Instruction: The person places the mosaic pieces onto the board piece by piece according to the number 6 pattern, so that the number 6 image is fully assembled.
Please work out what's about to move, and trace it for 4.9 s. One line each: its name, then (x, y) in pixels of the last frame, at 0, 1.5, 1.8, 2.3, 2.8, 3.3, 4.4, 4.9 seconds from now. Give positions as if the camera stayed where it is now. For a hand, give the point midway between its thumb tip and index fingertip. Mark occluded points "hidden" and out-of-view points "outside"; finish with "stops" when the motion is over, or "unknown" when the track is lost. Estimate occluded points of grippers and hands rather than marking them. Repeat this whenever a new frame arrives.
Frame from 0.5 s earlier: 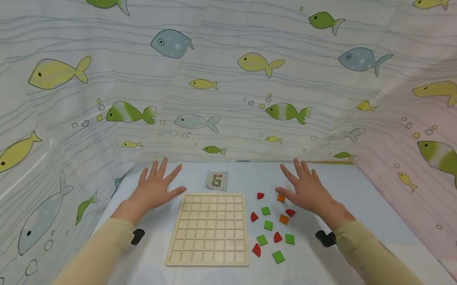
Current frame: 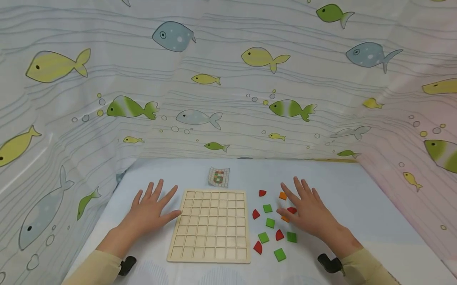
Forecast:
red quarter-circle mosaic piece: (279, 235) (279, 235) (279, 235) (281, 236) (280, 237) (280, 238) (258, 204) (237, 199)
left hand: (173, 200) (173, 244) (172, 243) stops
right hand: (276, 199) (275, 242) (277, 242) (278, 242) (278, 244) (277, 244) (254, 209) (231, 204)

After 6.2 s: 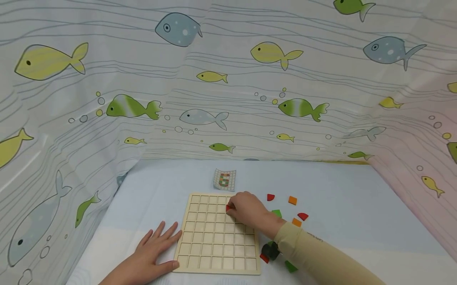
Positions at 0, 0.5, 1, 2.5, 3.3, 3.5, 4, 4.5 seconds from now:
orange square mosaic piece: (297, 222) (297, 222) hidden (297, 223) (295, 221) (291, 219) (276, 213) (259, 206)
right hand: (225, 215) (229, 213) (250, 213) (294, 224) (292, 224) (288, 223) (272, 216) (254, 210)

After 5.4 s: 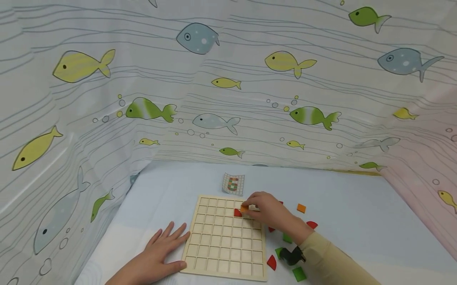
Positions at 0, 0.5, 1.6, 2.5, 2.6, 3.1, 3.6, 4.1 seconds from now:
orange square mosaic piece: (244, 209) (234, 211) (229, 211) stops
right hand: (239, 212) (228, 213) (224, 216) (251, 215) (255, 216) (264, 222) (266, 226) (269, 232)

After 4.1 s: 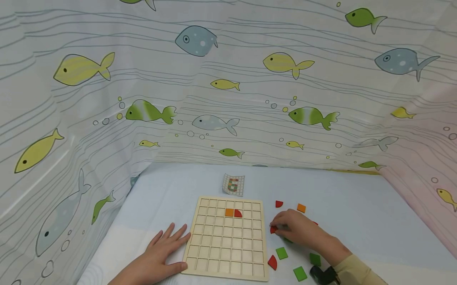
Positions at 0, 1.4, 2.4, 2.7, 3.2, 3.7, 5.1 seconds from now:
red quarter-circle mosaic piece: (273, 229) (253, 215) (230, 210) (225, 211) (221, 211) stops
right hand: (269, 232) (248, 220) (225, 214) (220, 216) (215, 216) (214, 216) (241, 219)

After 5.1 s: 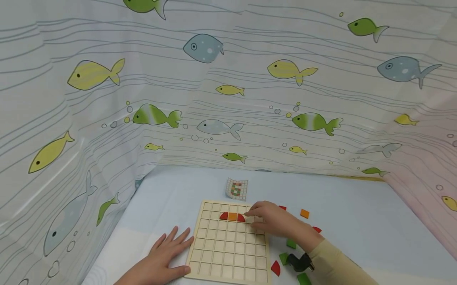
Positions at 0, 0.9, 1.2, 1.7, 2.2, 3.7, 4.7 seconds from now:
green square mosaic piece: (303, 279) (303, 279) (303, 279) (303, 279) (303, 279) (299, 270) (267, 233)
right hand: (244, 223) (276, 249) (284, 258) (294, 271) (297, 281) (294, 275) (262, 239)

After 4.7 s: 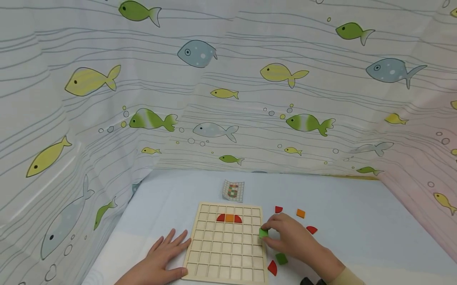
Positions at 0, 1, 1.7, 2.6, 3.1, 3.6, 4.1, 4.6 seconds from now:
green square mosaic piece: (264, 233) (235, 225) (221, 225) stops
right hand: (259, 239) (229, 228) (215, 228) (213, 230) (220, 228) (239, 219) (259, 216) (277, 213)

